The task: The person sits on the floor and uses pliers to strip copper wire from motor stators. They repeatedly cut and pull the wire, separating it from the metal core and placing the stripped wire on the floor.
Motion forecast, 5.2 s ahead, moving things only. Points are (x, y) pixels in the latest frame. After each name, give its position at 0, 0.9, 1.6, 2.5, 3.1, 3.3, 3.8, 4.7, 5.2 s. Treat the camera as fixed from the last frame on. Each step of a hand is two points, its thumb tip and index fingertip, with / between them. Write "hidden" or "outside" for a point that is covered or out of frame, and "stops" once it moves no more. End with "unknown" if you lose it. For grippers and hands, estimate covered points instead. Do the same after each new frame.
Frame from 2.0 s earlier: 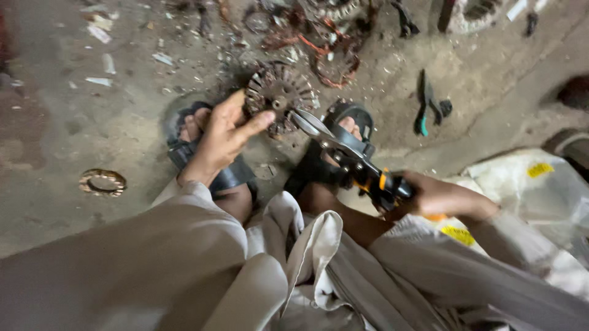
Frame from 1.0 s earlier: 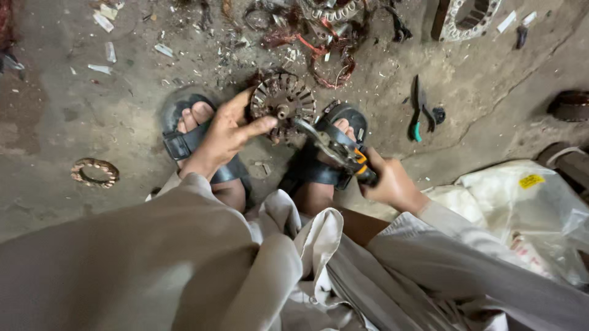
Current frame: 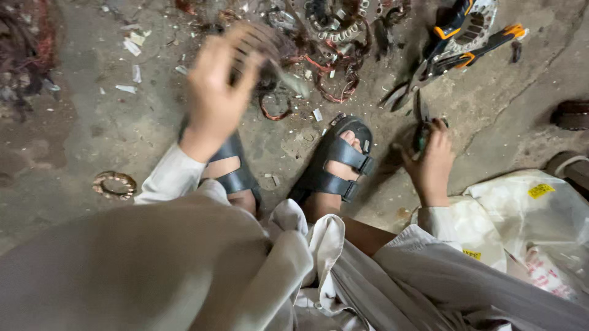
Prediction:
slotted round stator with shaft: (258, 53) (252, 55) (271, 125) (243, 42) (240, 50) (216, 54) (212, 58) (226, 14) (225, 75)
teal-handled pliers: (421, 124) (449, 130) (382, 159) (384, 121) (368, 130) (398, 164) (273, 157) (292, 29) (286, 76)
left hand: (258, 58)/(241, 35) (251, 82)/(218, 35) (264, 116)/(249, 108) (255, 59)/(226, 49) (239, 56)/(218, 35) (233, 62)/(197, 36) (225, 72)/(202, 54) (209, 24)/outside outside
right hand: (399, 146)/(431, 125) (446, 154)/(447, 161) (290, 100)/(293, 65) (370, 145)/(395, 130) (374, 140)/(379, 137) (391, 176)/(391, 156) (297, 178)/(266, 155) (323, 64)/(319, 46) (309, 78)/(306, 69)

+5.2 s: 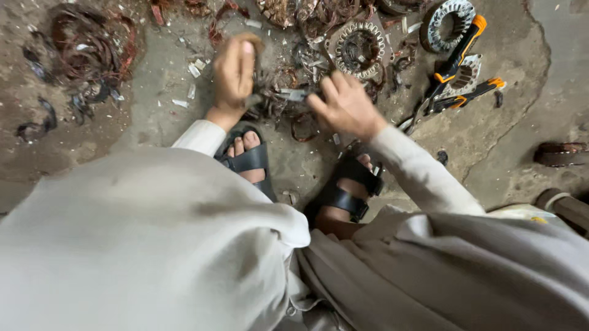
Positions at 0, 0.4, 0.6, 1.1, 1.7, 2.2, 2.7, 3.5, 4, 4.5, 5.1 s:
slotted round stator with shaft: (262, 92) (259, 101) (270, 107) (282, 113) (281, 90) (279, 92) (292, 76) (276, 69) (264, 80) (258, 60) (260, 50)
teal-handled pliers: (304, 96) (310, 117) (311, 143) (294, 148) (332, 159) (291, 141) (309, 118) (339, 138) (299, 122) (302, 93) (284, 81)
left hand: (244, 48)/(256, 46) (254, 61)/(256, 63) (264, 86)/(266, 68) (291, 104)/(290, 94) (294, 72)/(270, 43) (270, 116)/(260, 90) (296, 44)/(281, 64) (225, 10)/(232, 11) (275, 110)/(258, 67) (253, 25)/(252, 45) (240, 21)/(248, 44)
right hand: (320, 107)/(317, 98) (320, 143)/(315, 125) (327, 171)/(311, 147) (299, 163)/(292, 146) (338, 175)/(319, 160) (296, 163)/(283, 144) (317, 138)/(316, 107) (338, 165)/(327, 148) (303, 142)/(291, 138) (313, 112)/(304, 98) (297, 106)/(293, 87)

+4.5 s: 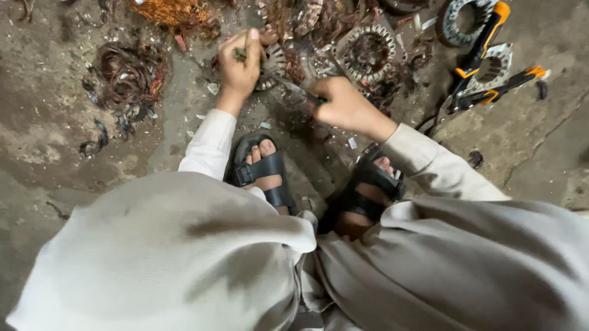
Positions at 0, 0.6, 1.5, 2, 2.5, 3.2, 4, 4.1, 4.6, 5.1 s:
slotted round stator with shaft: (265, 66) (266, 57) (266, 61) (255, 63) (259, 57) (262, 57) (199, 74) (202, 67) (257, 54) (321, 112)
teal-handled pliers: (306, 94) (290, 86) (301, 93) (306, 110) (286, 118) (297, 99) (386, 118) (454, 93) (448, 141) (324, 138)
left hand: (255, 34)/(258, 53) (244, 32)/(255, 52) (260, 28)/(265, 45) (252, 42)/(252, 41) (254, 81)/(244, 77) (253, 44)/(246, 51) (150, 24)/(166, 43) (178, 45)/(179, 51) (203, 40)/(221, 36) (307, 110)/(306, 81)
right hand: (322, 112)/(314, 99) (306, 108)/(300, 89) (326, 107)/(314, 96) (298, 136)/(281, 117) (298, 138)/(271, 126) (315, 124)/(312, 108) (393, 150)/(375, 138) (464, 126)/(449, 111) (453, 169)/(449, 149) (330, 73)/(331, 63)

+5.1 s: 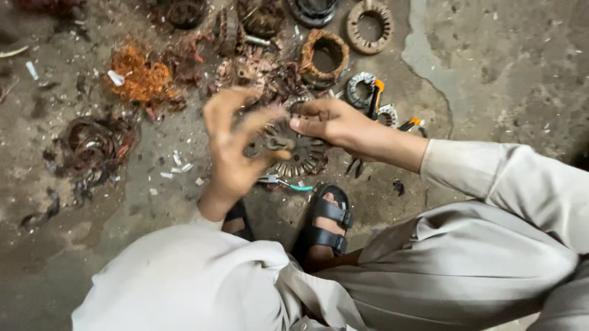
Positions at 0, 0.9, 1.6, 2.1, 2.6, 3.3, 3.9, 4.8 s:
slotted round stator with shaft: (294, 147) (448, 107) (456, 143) stops
small square stator: (387, 117) (387, 117) (407, 119) (399, 131) (410, 147) (425, 171) stops
blue-white ring stator: (363, 90) (363, 90) (363, 90) (363, 90) (407, 84) (465, 114) (474, 88) (474, 88)
large square stator: (299, 106) (299, 106) (299, 106) (299, 106) (299, 106) (299, 106) (341, 97) (392, 125)
copper-wound round stator: (247, 78) (254, 71) (216, 74) (211, 69) (205, 63) stops
left hand: (278, 150)/(277, 130) (254, 78)/(269, 71) (239, 75)/(233, 74) (300, 129)/(308, 125) (306, 128)/(316, 124) (282, 113)/(280, 100) (319, 132)/(317, 120) (266, 83)/(258, 72)
right hand: (295, 124)/(293, 119) (428, 114)/(426, 103) (403, 144)/(400, 136) (404, 148)/(408, 127) (398, 114)/(411, 93) (470, 136)/(493, 114) (360, 151)/(363, 114) (401, 132)/(409, 123)

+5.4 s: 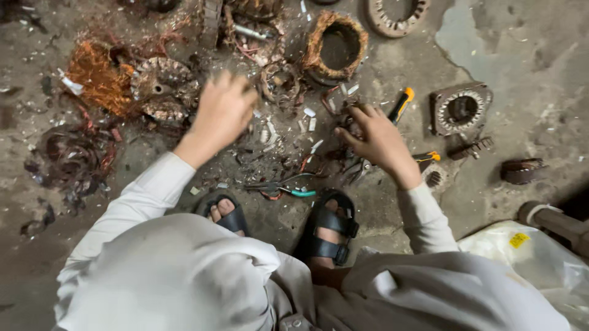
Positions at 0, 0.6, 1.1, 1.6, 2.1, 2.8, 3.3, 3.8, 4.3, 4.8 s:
teal-handled pliers: (283, 186) (283, 186) (283, 186) (283, 186) (283, 186) (283, 186) (258, 189) (296, 178) (290, 183) (296, 189)
thick wound stator with shaft: (216, 23) (196, 40) (221, 105) (175, 105) (179, 144) (207, 205) (205, 135) (250, 123) (245, 165) (221, 171)
copper coil ring: (258, 39) (253, 56) (239, 67) (246, 54) (246, 54) hidden hidden hidden hidden hidden
left hand: (253, 111)/(258, 95) (217, 56)/(206, 49) (222, 95)/(224, 86) (203, 99)/(186, 77) (211, 136)/(194, 117) (259, 195)/(246, 173) (239, 117)/(225, 106) (250, 102)/(233, 105) (248, 160)/(245, 136) (250, 144)/(239, 123)
right hand: (341, 136)/(350, 112) (319, 113)/(319, 101) (302, 108)/(297, 82) (315, 132)/(315, 115) (290, 181)/(297, 130) (276, 121)/(278, 94) (281, 204)/(274, 183) (303, 193)/(310, 195) (288, 182)/(301, 161) (292, 190)/(299, 181)

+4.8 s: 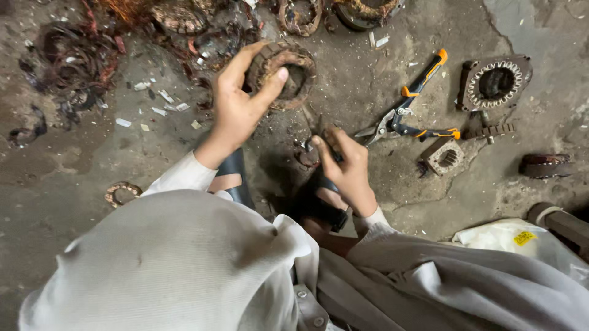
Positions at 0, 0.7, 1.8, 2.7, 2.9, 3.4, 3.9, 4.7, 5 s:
teal-handled pliers: (322, 138) (319, 121) (338, 134) (327, 124) (315, 112) (337, 121) (323, 115) (323, 126) (354, 136)
thick wound stator with shaft: (281, 75) (283, 82) (309, 82) (300, 78) (284, 53) (293, 76) (291, 75) (291, 88) (314, 79)
left hand: (281, 74)/(273, 47) (291, 86)/(272, 49) (315, 85)/(314, 53) (301, 57)/(302, 38) (291, 33)/(291, 13) (313, 66)/(303, 29) (307, 65)/(298, 33) (310, 61)/(307, 41) (298, 95)/(296, 65)
right hand: (316, 139)/(324, 131) (324, 133)/(325, 129) (326, 134)/(329, 127) (322, 129)/(326, 123) (311, 124)/(315, 124) (327, 119)/(333, 113) (313, 116)/(316, 106) (315, 121)/(323, 124) (341, 138)/(343, 130)

